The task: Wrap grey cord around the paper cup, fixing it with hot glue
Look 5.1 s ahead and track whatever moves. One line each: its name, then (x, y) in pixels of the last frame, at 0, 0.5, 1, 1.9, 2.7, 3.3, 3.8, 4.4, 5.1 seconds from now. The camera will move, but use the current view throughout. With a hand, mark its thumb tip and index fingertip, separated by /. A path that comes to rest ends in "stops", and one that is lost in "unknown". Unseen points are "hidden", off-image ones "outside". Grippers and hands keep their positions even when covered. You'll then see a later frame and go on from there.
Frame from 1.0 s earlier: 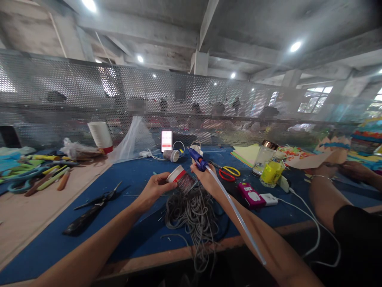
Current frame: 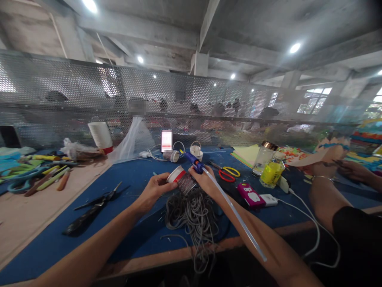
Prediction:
left hand: (178, 184)/(177, 184) (178, 184)/(178, 184) (178, 184)/(178, 184) (178, 183)/(178, 182) (173, 177)/(177, 174) (176, 180)/(177, 177) (179, 183)/(179, 178) (178, 181)/(178, 180) (174, 176)/(178, 180)

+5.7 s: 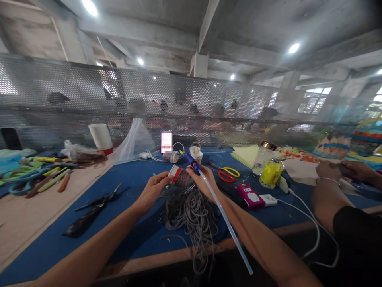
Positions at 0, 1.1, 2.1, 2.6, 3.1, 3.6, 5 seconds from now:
red and white paper cup wrapped in cord: (179, 175) (177, 173) (167, 162) stops
blue hot glue gun: (193, 163) (194, 163) (187, 173) stops
left hand: (175, 176)/(179, 178) (172, 174)/(177, 172) (165, 170)/(169, 167) stops
right hand: (189, 170)/(188, 169) (188, 169)/(189, 171) (180, 180)/(183, 183) (180, 182)/(184, 187) (179, 182)/(187, 188) (180, 182)/(188, 188) (181, 180)/(191, 187)

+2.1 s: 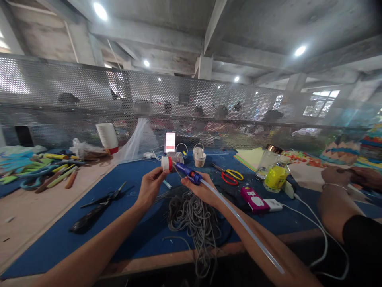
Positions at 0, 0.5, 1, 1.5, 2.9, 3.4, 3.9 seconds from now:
right hand: (184, 181)/(187, 184) (183, 183)/(187, 188) (183, 183)/(191, 189) (183, 183)/(192, 190) (184, 181)/(194, 188) stops

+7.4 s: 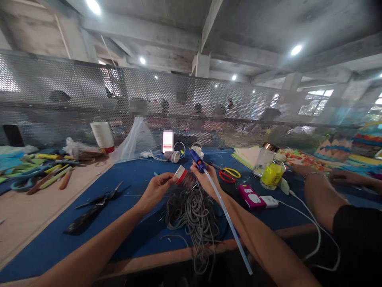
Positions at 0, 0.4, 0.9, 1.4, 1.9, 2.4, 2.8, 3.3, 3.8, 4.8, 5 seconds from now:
red and white paper cup wrapped in cord: (184, 177) (184, 177) (184, 178) (184, 179) (184, 178) (182, 174) (178, 171) (177, 172) (174, 168) (167, 163) (167, 162)
blue hot glue gun: (198, 161) (197, 162) (196, 162) (196, 162) (195, 163) (199, 160) (195, 163) (192, 163) (192, 163) (186, 171) (185, 174)
left hand: (178, 178)/(182, 180) (178, 178)/(182, 181) (179, 178)/(182, 182) (179, 179)/(183, 181) (179, 179)/(183, 181) (176, 175)/(181, 175) (172, 172)/(176, 171) (170, 171)/(175, 172) (169, 170)/(173, 169) (168, 170)/(168, 166) (167, 169)/(167, 165)
right hand: (193, 167)/(193, 169) (193, 168)/(193, 169) (193, 169)/(193, 170) (193, 169)/(192, 172) (193, 170)/(192, 172) (194, 165)/(192, 166) (189, 168)/(188, 170) (187, 172)/(188, 170) (188, 171)/(188, 166) (182, 180)/(186, 180) (181, 181)/(189, 184)

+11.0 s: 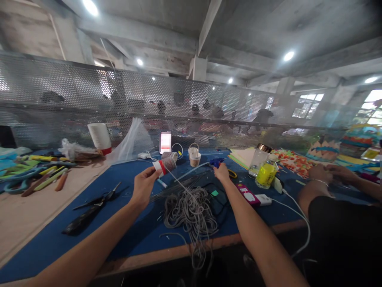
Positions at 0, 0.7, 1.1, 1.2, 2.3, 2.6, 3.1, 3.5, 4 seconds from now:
red and white paper cup wrapped in cord: (165, 166) (171, 167) (175, 171) (175, 171) (174, 172) (175, 173) (180, 179) stops
left hand: (163, 169)/(163, 165) (169, 172)/(170, 167) (172, 175)/(174, 171) (172, 176)/(174, 172) (172, 176)/(175, 172) (173, 177)/(176, 173) (178, 182)/(180, 181) stops
right hand: (215, 167)/(218, 163) (185, 173)/(183, 174) (183, 173)/(181, 176) (184, 172)/(182, 173) (182, 178)/(181, 176) (183, 176)/(183, 177) (185, 172)/(185, 173) stops

